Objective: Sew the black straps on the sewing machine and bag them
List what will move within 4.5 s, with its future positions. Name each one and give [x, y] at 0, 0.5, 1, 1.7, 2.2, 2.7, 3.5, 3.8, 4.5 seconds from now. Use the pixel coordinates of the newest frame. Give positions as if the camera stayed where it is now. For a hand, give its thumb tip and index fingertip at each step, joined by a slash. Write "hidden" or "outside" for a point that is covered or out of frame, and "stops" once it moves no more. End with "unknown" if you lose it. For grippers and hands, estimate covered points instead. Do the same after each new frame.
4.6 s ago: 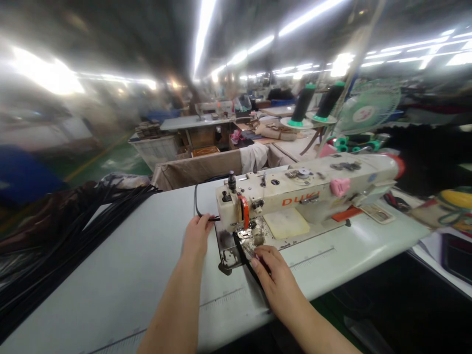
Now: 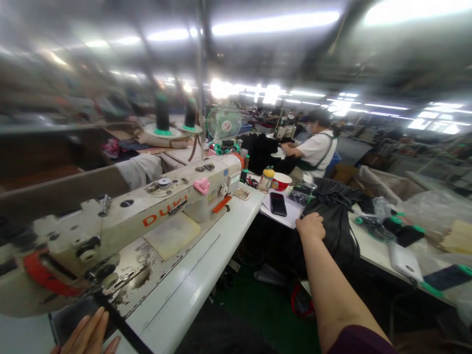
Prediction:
black strap: hidden hidden [102, 301] [49, 268] [39, 245] [34, 239] outside outside outside
black strap: hidden [307, 217] [295, 225] [264, 237] [251, 240] [237, 243] [219, 250] [219, 252] [217, 255]
right hand: [299, 214]/[309, 213] [275, 238]/[277, 238] [270, 236]/[267, 243] [243, 248]/[243, 248] unknown

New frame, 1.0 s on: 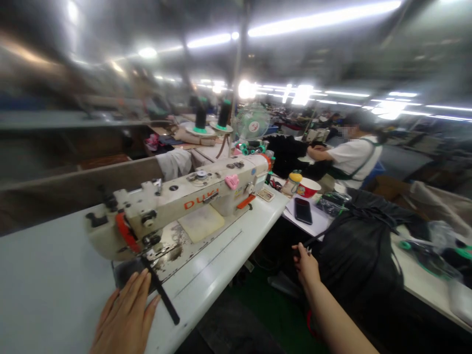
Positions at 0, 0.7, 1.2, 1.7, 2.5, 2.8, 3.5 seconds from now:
black strap: [147, 265] [117, 230] [112, 211] [109, 207] [83, 227] [78, 227] [60, 241]
black strap: [323, 235] [287, 242] [274, 242] [259, 242] [242, 245] stops
left hand: [155, 301]/[151, 272] [156, 289]/[153, 267] [151, 278]/[151, 261] [143, 279]/[149, 261] [136, 249]/[141, 242] [130, 256]/[135, 252] [134, 277]/[139, 270]
right hand: [293, 242]/[289, 249] [264, 248]/[263, 249] unknown

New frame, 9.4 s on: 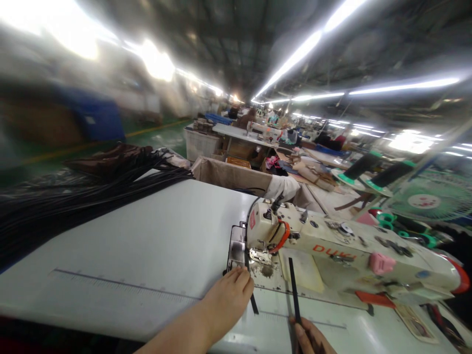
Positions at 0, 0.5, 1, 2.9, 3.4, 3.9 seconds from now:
black strap: [246, 236] [248, 215] [253, 203] hidden [243, 197] [221, 201]
black strap: hidden hidden [294, 332] [251, 314] [256, 305] [250, 267]
small thread snips: hidden hidden hidden [259, 321] [267, 313] [232, 271]
left hand: [245, 290]/[252, 279] [243, 289]/[252, 281] [240, 270]/[248, 267] unknown

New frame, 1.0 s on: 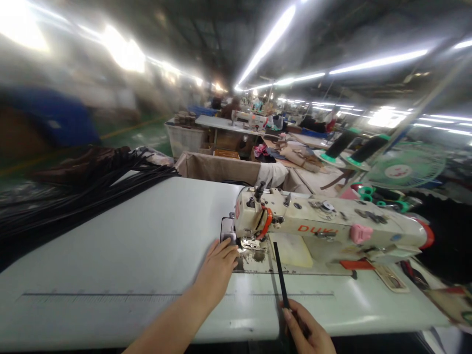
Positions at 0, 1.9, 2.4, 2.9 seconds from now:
black strap: [240, 193] hidden [230, 188] [206, 194]
black strap: [287, 307] [246, 298] [249, 290] [240, 255]
small thread snips: hidden [253, 303] [259, 295] [223, 262]
right hand: [284, 309]/[280, 304] [246, 302]/[242, 278] [250, 287]/[245, 276] [223, 250]/[214, 267]

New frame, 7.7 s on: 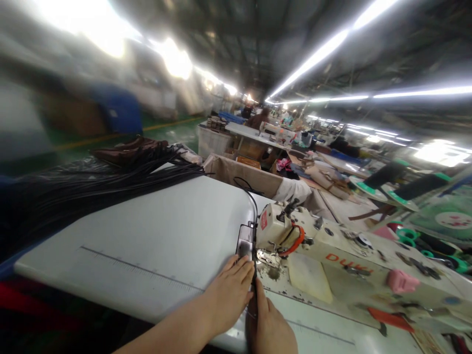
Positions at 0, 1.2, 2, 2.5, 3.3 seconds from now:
black strap: [255, 226] [257, 192] [256, 190] [254, 195] [226, 195]
small thread snips: [252, 312] [254, 318] [253, 323] stops
left hand: [255, 292]/[257, 267] [249, 274]/[255, 258] [258, 241]/[266, 235] [255, 241]/[261, 238] [243, 250]/[245, 253]
right hand: [259, 307]/[256, 279] [260, 314]/[256, 294] [263, 323]/[256, 300] [262, 327]/[255, 301] [260, 331]/[253, 306]

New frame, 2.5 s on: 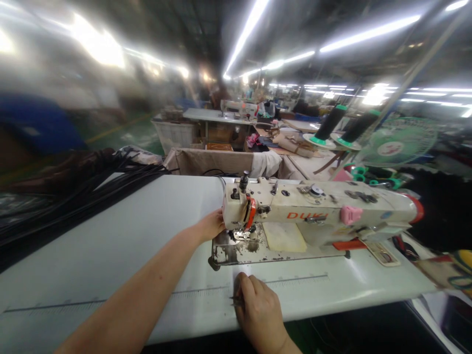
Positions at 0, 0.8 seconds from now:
black strap: [220, 178] [188, 187]
left hand: [231, 222]/[237, 217] [220, 235]/[223, 236]

